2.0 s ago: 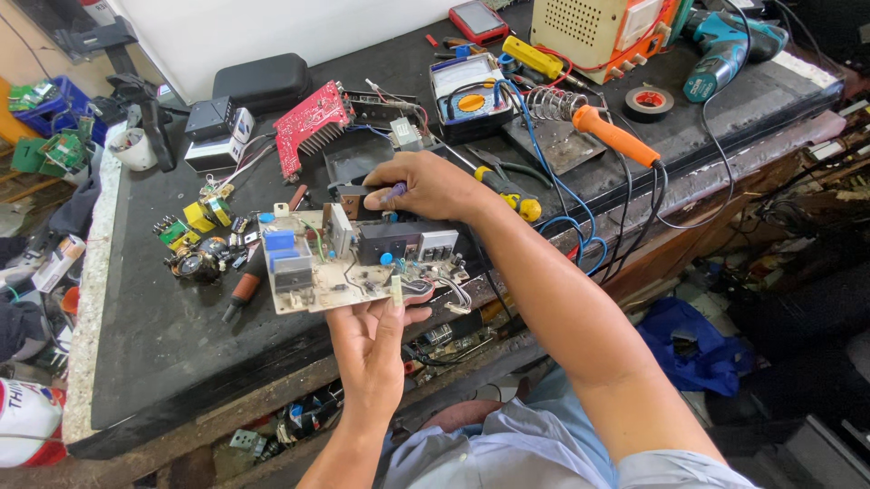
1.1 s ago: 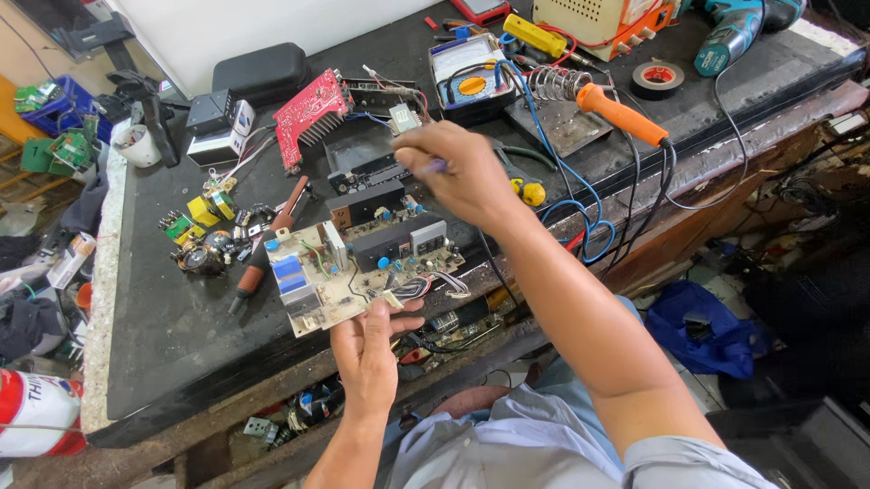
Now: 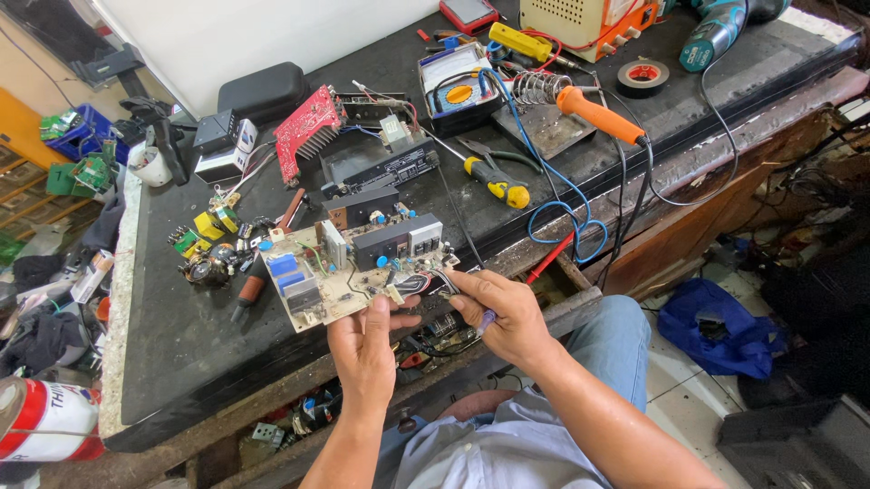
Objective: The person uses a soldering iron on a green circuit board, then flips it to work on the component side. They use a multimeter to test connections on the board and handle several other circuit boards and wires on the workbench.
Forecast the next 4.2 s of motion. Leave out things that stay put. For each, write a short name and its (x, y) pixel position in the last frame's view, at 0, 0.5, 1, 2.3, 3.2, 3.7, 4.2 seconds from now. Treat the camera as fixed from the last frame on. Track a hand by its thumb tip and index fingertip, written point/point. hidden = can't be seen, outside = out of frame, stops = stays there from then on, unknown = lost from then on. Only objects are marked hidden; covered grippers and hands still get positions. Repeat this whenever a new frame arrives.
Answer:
green and beige circuit board: (356, 258) (356, 258) (352, 266) (351, 263) (349, 266) (352, 267) (365, 277)
purple tester screwdriver: (485, 322) (481, 326) (475, 330) (442, 262) (489, 245) (490, 301) (488, 300)
left hand: (380, 306)/(367, 273) (379, 306)/(365, 275) (374, 314)/(363, 284) (372, 313)/(363, 283) (368, 315)/(358, 285) (372, 317)/(365, 287) (376, 330)/(398, 327)
right hand: (455, 305)/(450, 277) (451, 310)/(445, 281) (446, 313)/(438, 287) (444, 262)/(426, 228) (462, 253)/(454, 239) (461, 308)/(457, 296) (460, 310)/(459, 301)

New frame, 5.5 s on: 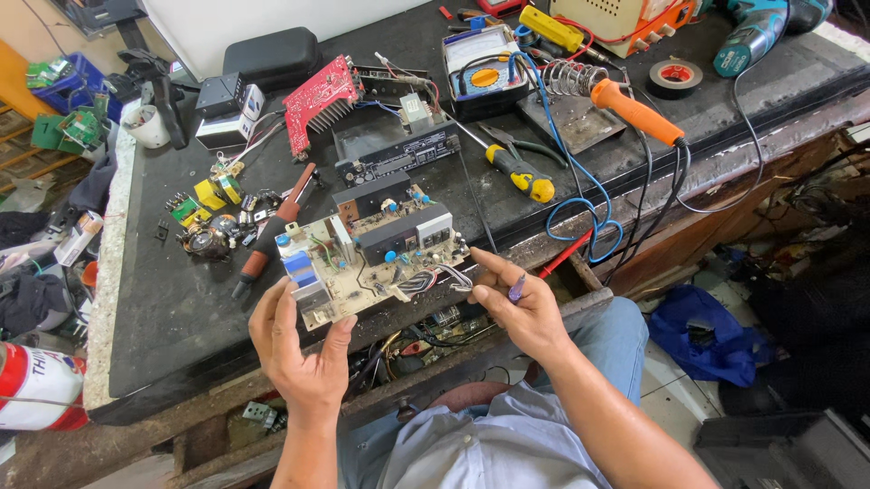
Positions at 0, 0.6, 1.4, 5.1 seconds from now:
green and beige circuit board: (371, 254) (371, 251) (369, 264) (385, 266)
purple tester screwdriver: (517, 288) (517, 286) (531, 266) (520, 269)
right hand: (481, 296)/(474, 255) (480, 295)/(475, 254) (490, 274)/(482, 255) (479, 288)/(476, 285)

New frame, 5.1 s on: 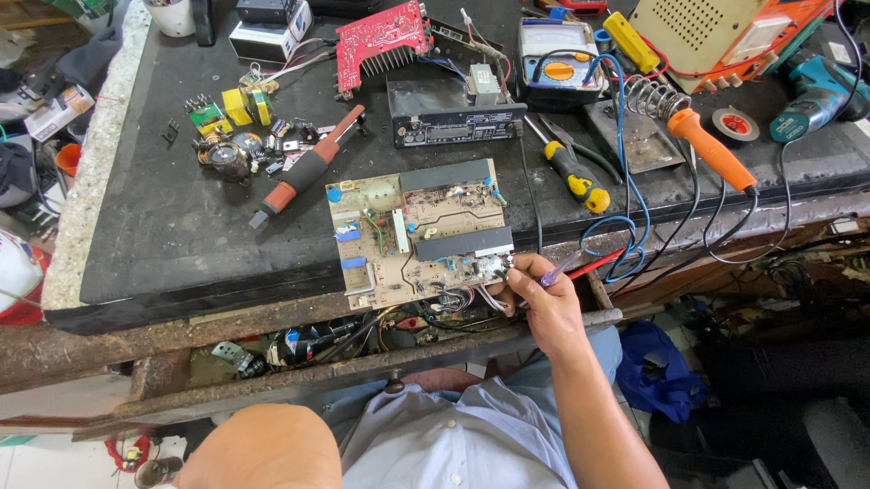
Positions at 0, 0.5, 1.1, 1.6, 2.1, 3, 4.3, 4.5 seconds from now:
green and beige circuit board: (419, 234) (419, 236) (422, 235) (425, 233) (473, 249) (443, 233) (443, 220) (444, 238)
purple tester screwdriver: (557, 272) (557, 271) (557, 273) (545, 282) (548, 275) (547, 282) (589, 237) (599, 253)
right hand: (511, 280)/(506, 277) (511, 278)/(506, 283) (511, 281)/(507, 274) (506, 280)/(508, 258) (507, 289)/(505, 259) (513, 287)/(517, 264) (535, 243)/(521, 229) (571, 256)/(527, 247)

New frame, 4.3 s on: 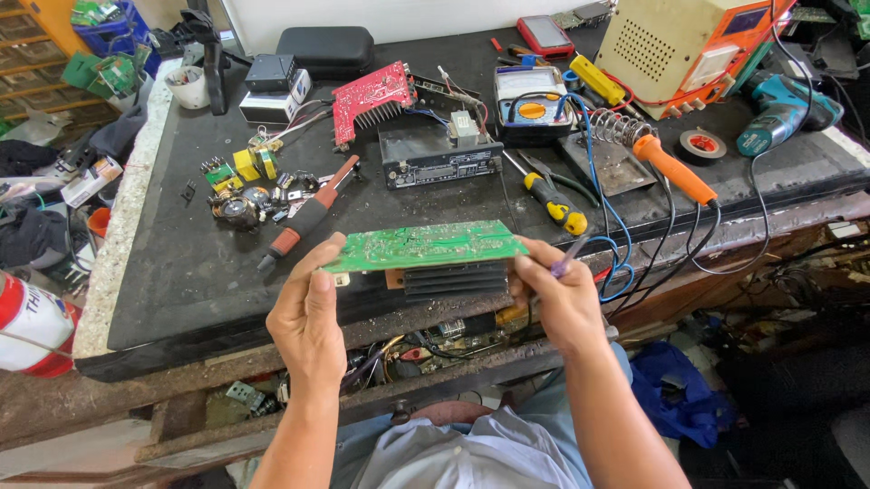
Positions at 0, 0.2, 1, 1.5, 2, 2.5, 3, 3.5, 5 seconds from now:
green and beige circuit board: (427, 251) (429, 265) (446, 256) outside outside (387, 48) (360, 32) (372, 41) (372, 41)
purple tester screwdriver: (567, 258) (575, 271) (576, 308) (646, 36) outside (485, 41) (399, 85) (395, 59) (459, 55)
red circuit board: (371, 96) (371, 96) (371, 96) (371, 96) (371, 96) (371, 96) (371, 96) (366, 120) (382, 91)
black metal chassis with transformer: (439, 152) (439, 152) (439, 152) (439, 144) (434, 214) (433, 242) stops
red and black handled soldering tool: (309, 216) (309, 216) (309, 216) (309, 216) (309, 216) (309, 216) (308, 192) (294, 210) hidden
left hand: (323, 280)/(335, 255) (336, 305)/(331, 272) (365, 326)/(356, 313) (430, 181)/(418, 157) (428, 260)/(411, 254) (403, 256)/(380, 225) (304, 221)/(307, 211) (297, 220)/(284, 190) (351, 129)/(364, 132)
right hand: (518, 267)/(504, 255) (549, 276)/(511, 271) (537, 318)/(545, 284) (598, 43)/(600, 47) (520, 18)/(532, 19) (458, 70)/(470, 70) (400, 106)/(425, 117) (402, 99)/(410, 104) (450, 88)/(455, 95)

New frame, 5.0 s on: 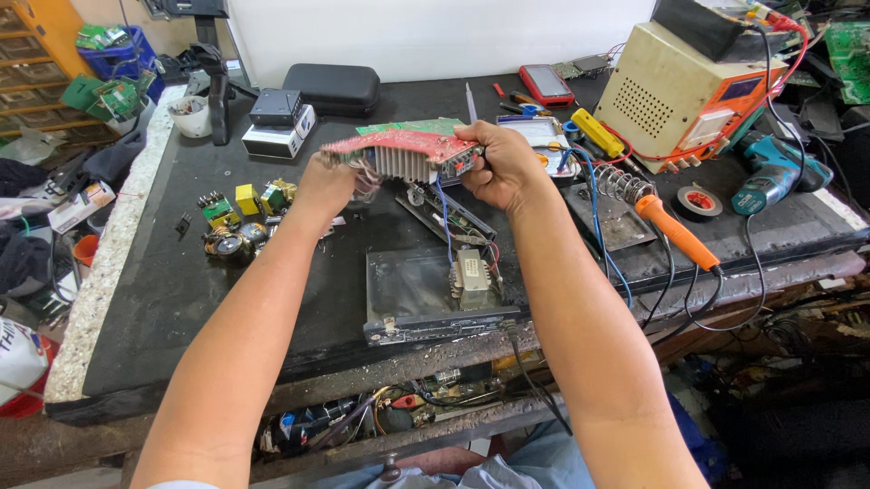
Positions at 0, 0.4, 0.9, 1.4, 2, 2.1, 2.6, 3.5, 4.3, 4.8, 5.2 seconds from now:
purple tester screwdriver: (472, 109) (482, 96) (471, 119) (462, 348) (501, 263) (506, 241) (494, 192) (519, 193) stops
red circuit board: (398, 147) (399, 152) (393, 214) (322, 261) (346, 280) (352, 281) (363, 276) (370, 257) (354, 260) stops
black metal chassis with transformer: (438, 293) (438, 293) (438, 293) (432, 293) (465, 271) (468, 272) (459, 247) stops
black power cord with plug: (537, 384) (537, 384) (537, 384) hidden hidden hidden hidden (581, 298) (591, 309) (637, 376) (603, 396)
left hand: (358, 169)/(371, 172) (362, 144)/(373, 147) (293, 155)/(325, 161) (236, 261)/(244, 240) (275, 291)/(271, 264) (294, 293)/(288, 264) (305, 296)/(295, 267) (312, 289)/(308, 258) (430, 418)/(415, 362) outside unknown
right hand: (461, 138)/(466, 145) (463, 132)/(472, 139) (452, 169)/(457, 174) (480, 342)/(477, 325) (524, 278)/(509, 269) (533, 265)/(519, 250) (514, 202)/(508, 186) (558, 333)/(554, 323) (499, 421)/(504, 417) (622, 476)/(637, 464) outside

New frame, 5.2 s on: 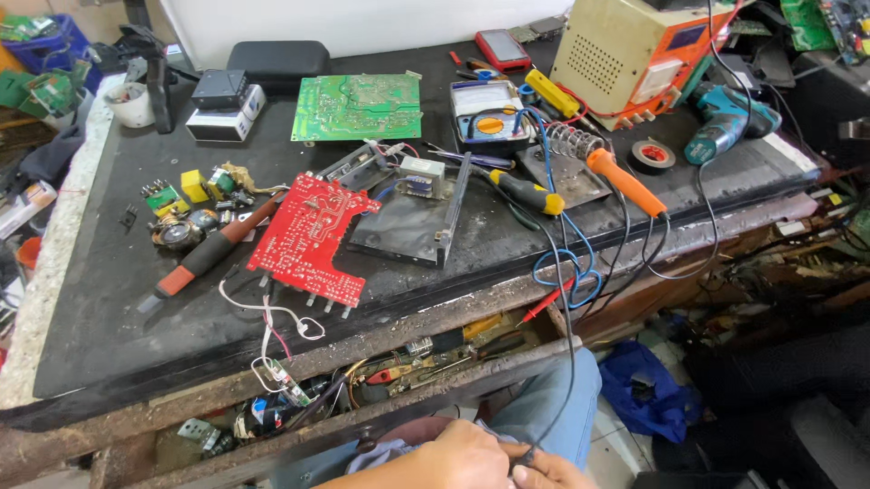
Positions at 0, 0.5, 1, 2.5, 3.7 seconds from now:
black metal chassis with transformer: (409, 215) (409, 215) (409, 215) (415, 218) (394, 245)
black power cord with plug: (570, 353) (579, 344) (591, 324) (493, 287) (498, 279)
wooden drawer full of tools: (353, 401) (353, 401) (389, 387) (420, 374) (420, 374)
right hand: (515, 468)/(484, 454) (570, 413)/(573, 422) (545, 441)/(539, 430) (485, 340)/(484, 332) (487, 334)/(491, 327)

